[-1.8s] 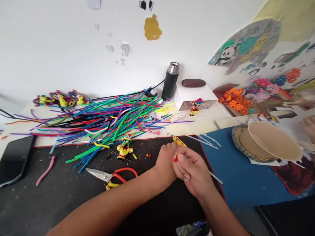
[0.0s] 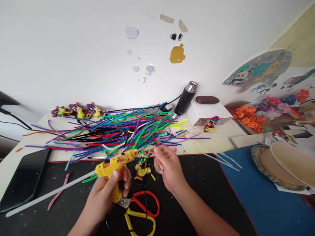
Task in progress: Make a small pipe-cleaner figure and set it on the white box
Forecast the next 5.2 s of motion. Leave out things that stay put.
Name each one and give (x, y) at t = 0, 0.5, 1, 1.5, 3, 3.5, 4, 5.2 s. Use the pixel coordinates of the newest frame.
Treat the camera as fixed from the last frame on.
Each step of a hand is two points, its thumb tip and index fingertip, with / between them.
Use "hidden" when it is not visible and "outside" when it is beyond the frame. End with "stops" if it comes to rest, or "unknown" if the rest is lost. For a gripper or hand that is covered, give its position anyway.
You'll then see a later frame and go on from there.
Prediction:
yellow hot glue gun: (115, 167) (118, 170) (119, 169) (119, 169) (120, 170) (120, 171) (121, 172) (118, 171)
left hand: (120, 167)/(126, 183) (126, 171)/(128, 189) (127, 173)/(128, 190) (127, 172)/(127, 191) (128, 171)/(127, 193) (129, 173)/(127, 194) (132, 174)/(128, 195) (128, 173)/(125, 191)

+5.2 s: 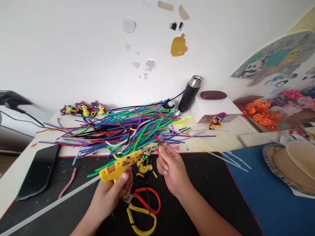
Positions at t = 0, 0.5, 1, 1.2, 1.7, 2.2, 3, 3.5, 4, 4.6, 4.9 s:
yellow hot glue gun: (118, 168) (73, 175) (72, 179) stops
small red pipe-cleaner piece: (157, 149) (158, 151) (156, 152) (155, 153) (164, 151) (165, 153) (165, 154) (165, 156) stops
yellow, green and red pipe-cleaner figure: (144, 165) (144, 165) (144, 165) (144, 165) (144, 163) (143, 164) (166, 165) (169, 165) (169, 166) (168, 168) (167, 168)
left hand: (127, 170)/(125, 187) (70, 184)/(66, 180) (73, 182)/(73, 170) (127, 169)/(125, 157) (144, 161)/(141, 159) (143, 160)/(139, 155) (152, 157)/(151, 149) (152, 161)/(152, 150) (153, 162)/(152, 151) (154, 164)/(152, 154) (156, 165)/(153, 154)
right hand: (159, 147)/(160, 155) (159, 148)/(162, 158) (158, 150)/(161, 158) (158, 149)/(159, 156) (167, 149)/(166, 155) (168, 150)/(166, 156) (168, 151)/(166, 158) (168, 153)/(167, 161) (169, 153)/(167, 161) (167, 155)/(166, 162) (167, 155)/(166, 162)

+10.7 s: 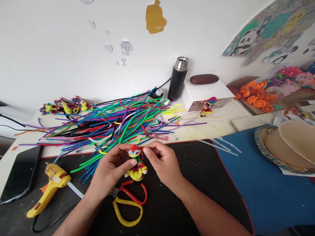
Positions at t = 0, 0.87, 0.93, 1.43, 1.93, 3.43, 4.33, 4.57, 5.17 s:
small red pipe-cleaner piece: (143, 149) (140, 165) (140, 160) (141, 156) (140, 160) (140, 150) stops
yellow, green and red pipe-cleaner figure: (136, 163) (129, 174) (130, 174) (131, 171) (129, 174) (135, 162) stops
left hand: (137, 158)/(133, 149) (126, 176)/(129, 161) (128, 172)/(130, 159) (132, 169)/(130, 157) (129, 172)/(128, 159) (136, 161)/(130, 149) stops

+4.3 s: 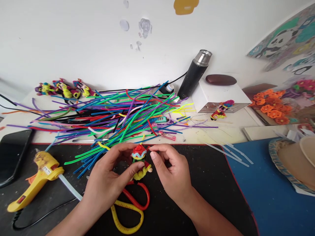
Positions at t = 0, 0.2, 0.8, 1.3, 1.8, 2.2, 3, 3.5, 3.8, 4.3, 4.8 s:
yellow, green and red pipe-cleaner figure: (141, 163) (140, 163) (140, 162) (140, 162) (140, 162) (139, 162) (137, 167) (142, 167) (139, 166) (141, 168) (141, 169)
right hand: (153, 154)/(149, 151) (152, 154)/(149, 153) (153, 154)/(149, 149) (153, 154)/(148, 152) (151, 154)/(148, 151) (151, 156)/(148, 157) (154, 150)/(150, 153) (150, 154)/(149, 157) (151, 154)/(148, 156) (153, 152)/(149, 155) (153, 152)/(149, 158)

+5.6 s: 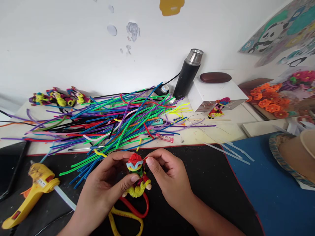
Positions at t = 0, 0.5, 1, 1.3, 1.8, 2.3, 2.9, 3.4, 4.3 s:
small red pipe-cleaner piece: (145, 161) (136, 151) (134, 148) hidden hidden hidden hidden hidden hidden
yellow, green and red pipe-cleaner figure: (137, 176) (130, 167) (128, 166) (130, 166) (130, 170) (132, 180) (134, 177) (141, 173) (182, 147)
left hand: (137, 173)/(132, 158) (130, 162)/(124, 151) (128, 162)/(120, 150) (127, 161)/(124, 149) (129, 166)/(126, 152) (132, 175)/(132, 159) (132, 170)/(135, 158) (133, 172)/(136, 154) (159, 171)/(161, 171)
right hand: (147, 158)/(145, 164) (145, 161)/(142, 162) (134, 171)/(136, 164) (139, 163)/(139, 163) (140, 163)/(137, 161) (136, 171)/(132, 171) (134, 173)/(133, 167) (144, 167)/(142, 161) (196, 136)/(190, 150)

